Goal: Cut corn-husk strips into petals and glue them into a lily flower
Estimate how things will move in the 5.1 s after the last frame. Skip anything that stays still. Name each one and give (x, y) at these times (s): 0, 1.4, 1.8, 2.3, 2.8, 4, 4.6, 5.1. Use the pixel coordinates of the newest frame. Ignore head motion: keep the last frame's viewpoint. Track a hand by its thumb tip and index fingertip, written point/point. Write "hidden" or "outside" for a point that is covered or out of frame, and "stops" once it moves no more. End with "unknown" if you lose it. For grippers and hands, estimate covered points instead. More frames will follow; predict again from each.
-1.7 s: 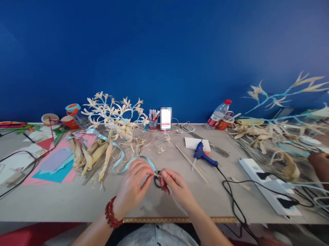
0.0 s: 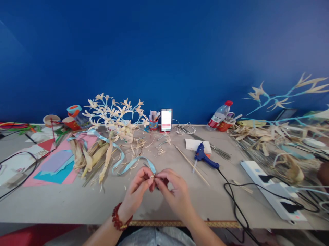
left hand: (152, 177)/(152, 181) (154, 177)/(154, 179) (155, 180)/(155, 182) (154, 177)/(154, 179) (155, 178)/(153, 171) (150, 178)/(148, 168) (150, 177)/(147, 167) (152, 175)/(149, 165)

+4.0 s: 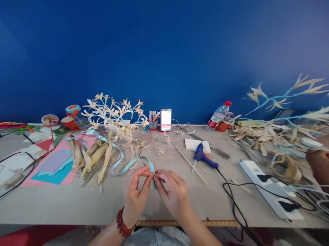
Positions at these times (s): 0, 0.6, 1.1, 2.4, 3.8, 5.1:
left hand: (149, 178)/(147, 168) (149, 177)/(146, 167) (151, 174)/(148, 165) (157, 176)/(155, 168) (156, 179)/(158, 175) (154, 175)/(156, 176)
right hand: (159, 179)/(154, 178) (158, 177)/(156, 179) (159, 177)/(157, 179) (162, 181)/(162, 183) (161, 180)/(161, 182) (161, 180)/(160, 181)

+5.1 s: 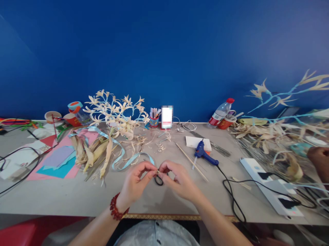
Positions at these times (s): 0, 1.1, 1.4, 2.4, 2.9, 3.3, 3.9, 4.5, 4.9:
left hand: (155, 171)/(157, 171) (155, 171)/(158, 172) (154, 172)/(156, 172) (154, 172)/(157, 172) (153, 173)/(155, 175) (152, 173)/(154, 174) (153, 178)/(156, 166) (153, 175)/(157, 170) (152, 173)/(156, 174)
right hand: (161, 175)/(161, 176) (162, 176)/(163, 168) (170, 174)/(165, 170) (158, 175)/(157, 171) (160, 172)/(161, 173) (159, 173)/(161, 176) (158, 175)/(160, 178) (159, 174)/(160, 177) (159, 177)/(156, 172)

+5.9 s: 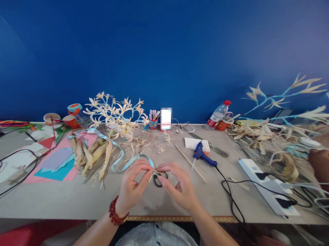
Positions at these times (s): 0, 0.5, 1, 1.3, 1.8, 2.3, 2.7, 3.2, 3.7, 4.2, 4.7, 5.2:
thin corn-husk strip: (155, 172) (155, 173) (155, 173) (155, 172) (157, 172) (158, 173) (158, 174) (157, 176) (157, 182) (161, 172) (157, 173) (159, 174)
left hand: (151, 172)/(153, 172) (151, 175)/(157, 171) (152, 173)/(154, 175) (153, 172)/(154, 176) (155, 174)/(159, 177) (156, 176)/(158, 180) (156, 177)/(159, 180) (151, 169)/(156, 174) (157, 182)/(157, 181) (160, 175)/(159, 179) (158, 174)/(158, 179) (161, 175)/(160, 180)
right hand: (161, 177)/(157, 173) (159, 174)/(160, 176) (158, 176)/(155, 173) (158, 175)/(156, 174) (160, 174)/(159, 172) (161, 172)/(162, 176) (159, 167)/(167, 179) (160, 171)/(161, 176) (159, 183)/(159, 186) (160, 167)/(166, 178) (159, 171)/(159, 174) (159, 168)/(161, 172)

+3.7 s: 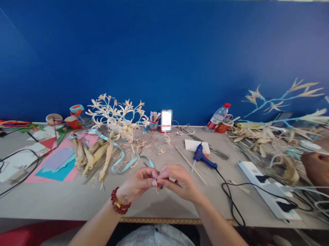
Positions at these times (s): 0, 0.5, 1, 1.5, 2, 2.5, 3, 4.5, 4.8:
thin corn-husk strip: (157, 183) (161, 174) (158, 174) (160, 176) (159, 175) (156, 172) (156, 171) (157, 161) (155, 162)
left hand: (157, 183)/(157, 182) (160, 176)/(160, 180) (159, 175)/(159, 180) (161, 176)/(161, 182) (160, 174)/(160, 181) (158, 174)/(157, 178) (157, 173)/(157, 175) (157, 163)/(159, 164) (155, 162)/(155, 164)
right hand: (159, 184)/(159, 187) (160, 168)/(166, 179) (159, 172)/(160, 176) (160, 169)/(161, 173) (159, 168)/(161, 172) (157, 168)/(159, 173) (157, 170)/(159, 173) (158, 160)/(158, 163) (168, 154)/(168, 157)

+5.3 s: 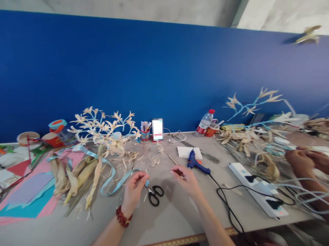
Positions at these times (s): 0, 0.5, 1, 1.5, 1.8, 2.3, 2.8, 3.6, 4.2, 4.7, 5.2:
blue hot glue gun: (194, 162) (194, 162) (194, 156) (194, 167) (173, 185) (171, 186) (171, 186) (171, 185) (170, 185) (170, 185) (179, 180)
right hand: (175, 170)/(173, 172) (199, 168)/(197, 158) (198, 162)/(197, 158) (188, 173)/(184, 172) (170, 194)/(167, 194) (169, 194)/(168, 195) (169, 194)/(171, 196) (169, 194)/(171, 195) (169, 193)/(171, 196) (168, 193)/(170, 196) (177, 185)/(178, 184)

